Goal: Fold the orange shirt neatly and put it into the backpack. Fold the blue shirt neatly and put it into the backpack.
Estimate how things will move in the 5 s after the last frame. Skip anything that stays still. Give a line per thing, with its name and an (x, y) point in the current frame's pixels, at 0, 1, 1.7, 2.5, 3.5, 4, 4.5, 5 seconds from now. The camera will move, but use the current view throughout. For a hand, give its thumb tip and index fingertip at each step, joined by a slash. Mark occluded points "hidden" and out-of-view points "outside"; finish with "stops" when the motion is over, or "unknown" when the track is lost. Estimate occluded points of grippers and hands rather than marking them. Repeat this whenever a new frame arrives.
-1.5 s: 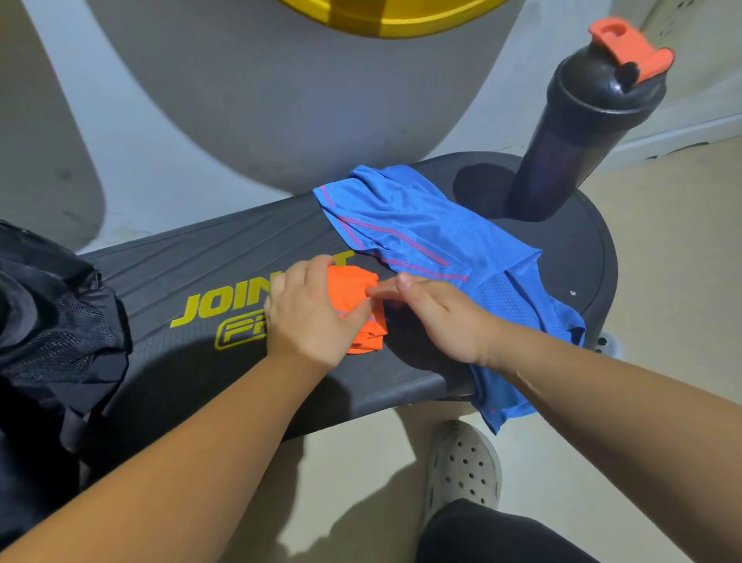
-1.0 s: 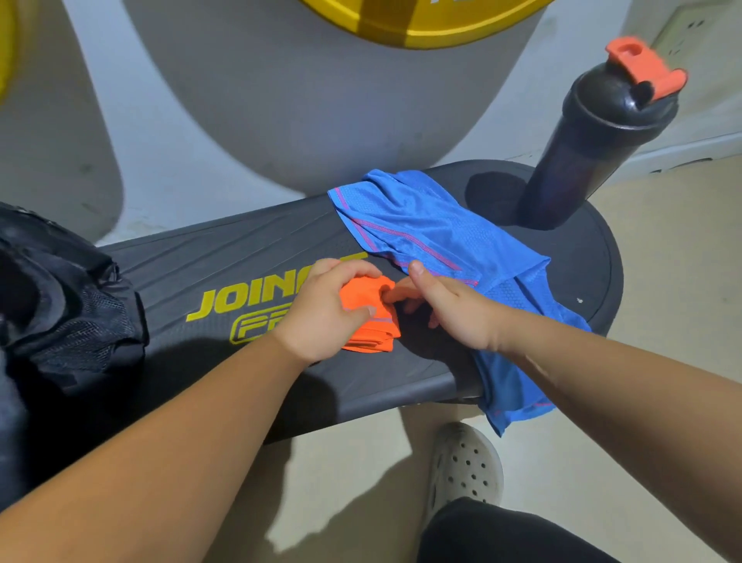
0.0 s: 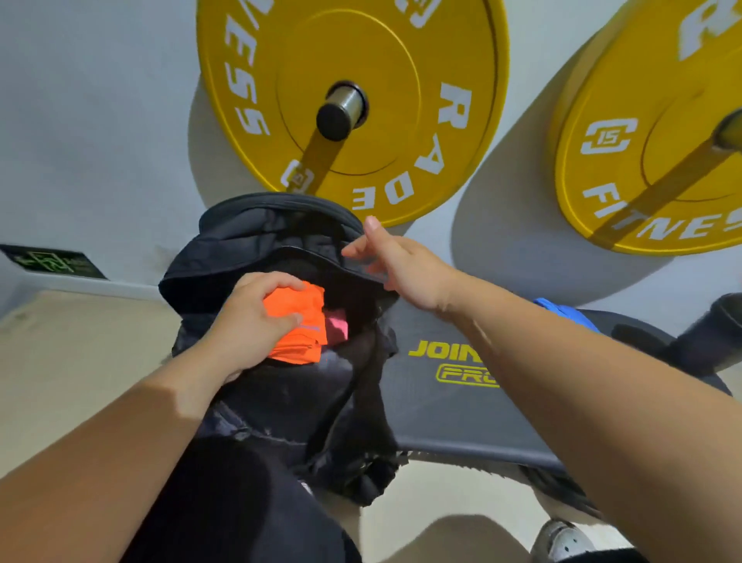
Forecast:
orange shirt: (297, 323) (339, 318) (335, 322) (337, 316) stops
blue shirt with pink seams: (568, 313) (568, 313) (568, 313) (568, 313) (691, 362) (727, 423) (655, 414) (650, 409)
left hand: (301, 318)/(307, 288) (339, 314)/(339, 297) (334, 319)/(320, 317) (552, 371)/(547, 346) (559, 373)/(556, 372) (549, 403)/(546, 371) (525, 316)/(516, 321) (547, 424)/(541, 382)
right hand: (367, 217)/(342, 254) (351, 167)/(335, 191) (367, 193)/(349, 219) (609, 389)/(619, 376) (605, 398)/(612, 396) (606, 377)/(583, 357) (614, 415)/(600, 401) (657, 445)/(661, 442)

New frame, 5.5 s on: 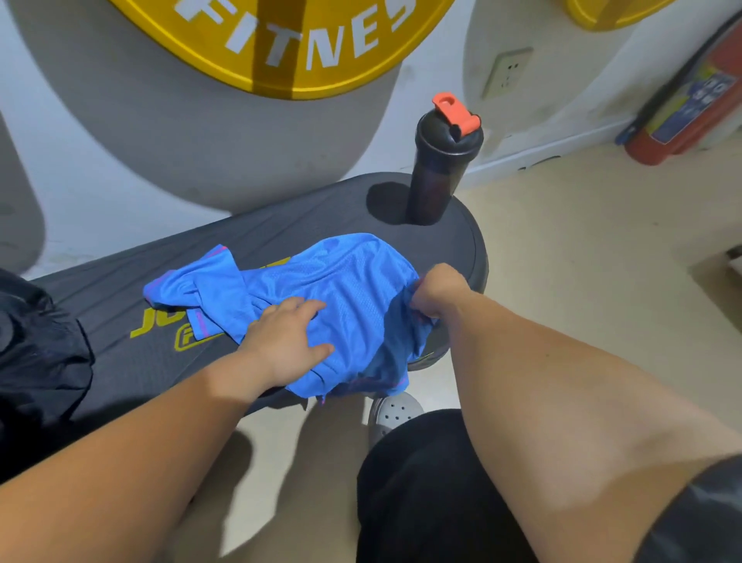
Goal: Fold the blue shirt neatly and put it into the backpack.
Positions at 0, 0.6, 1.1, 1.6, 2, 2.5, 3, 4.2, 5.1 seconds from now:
blue shirt with pink seams: (330, 304) outside hidden hidden hidden hidden hidden (231, 284) (266, 281)
left hand: (330, 345)/(322, 303) (280, 263)/(247, 268) outside outside unknown
right hand: (421, 309)/(420, 305) (301, 290)/(294, 245) (303, 335)/(315, 321) (302, 114)/(350, 143) unknown

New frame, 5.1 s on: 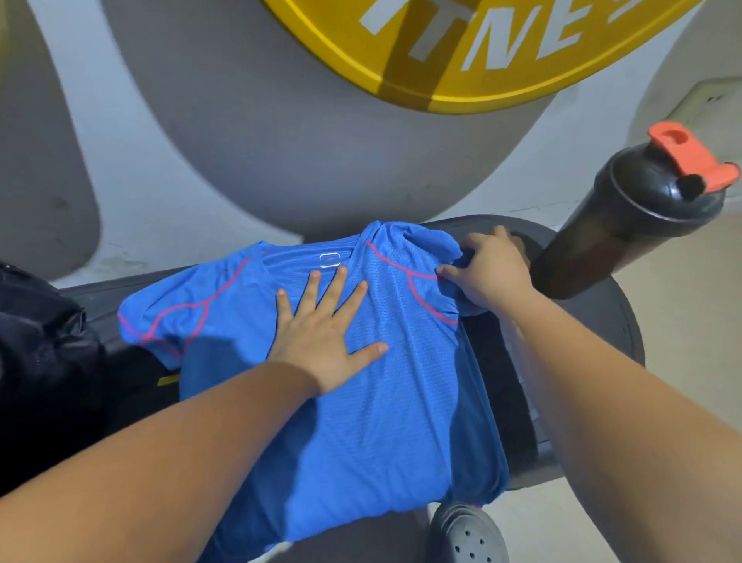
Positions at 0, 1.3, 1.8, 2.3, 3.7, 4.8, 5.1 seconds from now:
blue shirt with pink seams: (348, 383) (349, 381) (343, 387) (331, 390) (311, 393) (352, 381) (353, 385)
left hand: (385, 343)/(362, 279) (385, 342)/(361, 277) (380, 337)/(349, 273) (278, 304)/(261, 267) (165, 282)/(172, 272) (237, 273)/(219, 245) (262, 287)/(238, 262)
right hand: (436, 269)/(460, 262) (467, 266)/(464, 245) (374, 270)/(380, 251) (347, 300)/(368, 250) (246, 332)/(252, 287) (417, 237)/(440, 215) (395, 247)/(410, 225)

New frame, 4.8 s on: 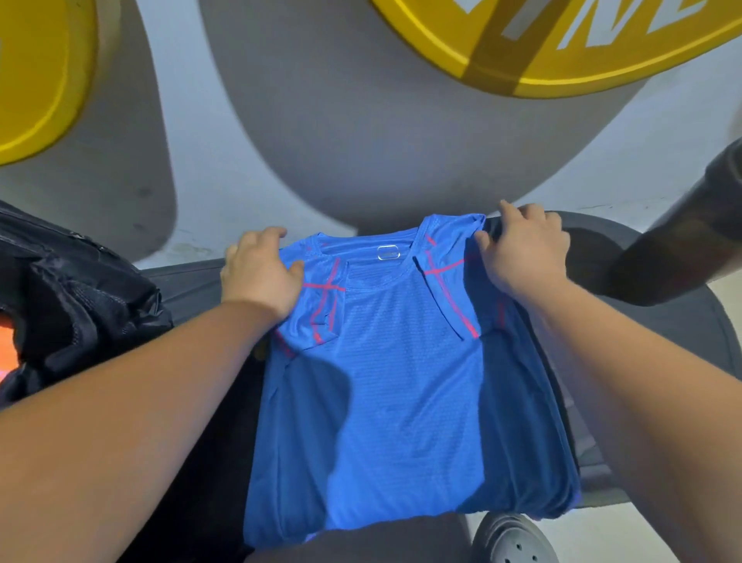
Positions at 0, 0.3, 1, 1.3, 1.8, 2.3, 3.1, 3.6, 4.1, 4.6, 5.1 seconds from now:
blue shirt with pink seams: (406, 377) (406, 381) (393, 357) (387, 350) (382, 422) (387, 414) (386, 403) (389, 405) (385, 336) (385, 372) (380, 402)
left hand: (298, 262)/(281, 234) (321, 277)/(297, 252) (295, 222)/(274, 211) (294, 205)/(274, 182) (257, 362)/(268, 347) (322, 392)/(311, 351) (327, 318)/(319, 273) (311, 302)/(301, 298) (296, 202)/(295, 190) (284, 306)/(303, 282) (286, 446)/(301, 435)
right hand: (480, 233)/(505, 210) (456, 242)/(472, 220) (468, 195)/(471, 191) (465, 172)/(469, 164) (503, 344)/(495, 337) (467, 373)/(479, 356) (443, 288)/(445, 252) (451, 290)/(458, 279) (462, 181)/(458, 174) (488, 293)/(486, 281) (511, 442)/(502, 431)

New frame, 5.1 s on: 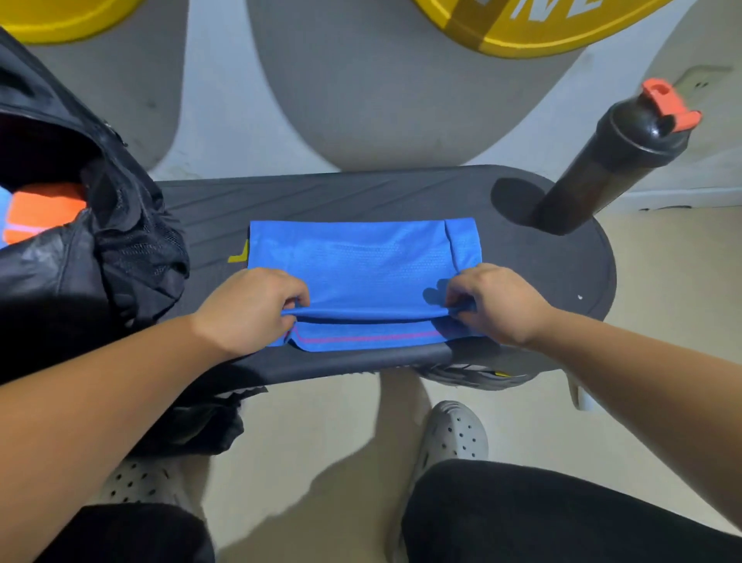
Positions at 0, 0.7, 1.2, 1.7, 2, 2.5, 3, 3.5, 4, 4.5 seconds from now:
blue shirt with pink seams: (365, 284) (363, 287) (367, 289) (368, 288) (371, 287) (371, 286) (377, 282) (444, 290) (450, 288) (435, 282)
left hand: (289, 315)/(302, 307) (334, 270)/(322, 240) (338, 281)/(309, 233) (299, 280)/(284, 243) (300, 285)/(278, 252) (298, 293)/(276, 241) (304, 272)/(297, 205) (452, 266)/(454, 210) (455, 257)/(455, 232) (472, 310)/(430, 252)
right hand: (460, 316)/(454, 308) (380, 270)/(392, 235) (395, 270)/(423, 232) (322, 283)/(349, 232) (321, 289)/(353, 236) (322, 288)/(354, 235) (335, 284)/(352, 237) (518, 227)/(482, 236) (475, 261)/(489, 270) (460, 278)/(457, 242)

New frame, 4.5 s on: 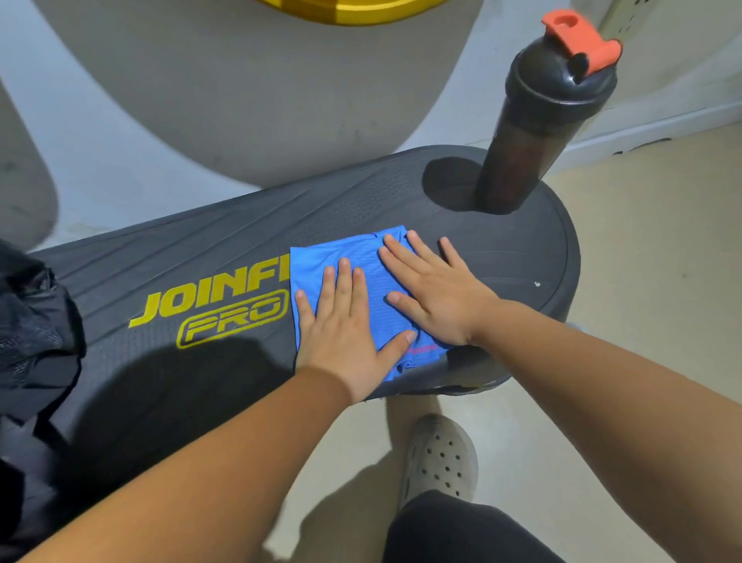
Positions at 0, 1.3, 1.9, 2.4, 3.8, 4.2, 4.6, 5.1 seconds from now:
blue shirt with pink seams: (365, 302) (360, 272) (358, 295) (362, 299) (306, 308) (263, 321) (271, 315) (328, 320)
left hand: (408, 329)/(355, 268) (320, 227)/(306, 212) (315, 326)/(319, 321) (353, 293)/(335, 255) (269, 302)/(270, 251) (222, 313)/(206, 268) (242, 303)/(238, 244) (355, 291)/(329, 243)
right hand: (391, 293)/(386, 249) (386, 207)/(387, 194) (400, 305)/(395, 291) (369, 269)/(395, 259) (343, 312)/(335, 276) (312, 369)/(291, 325) (296, 349)/(289, 321) (381, 249)/(358, 247)

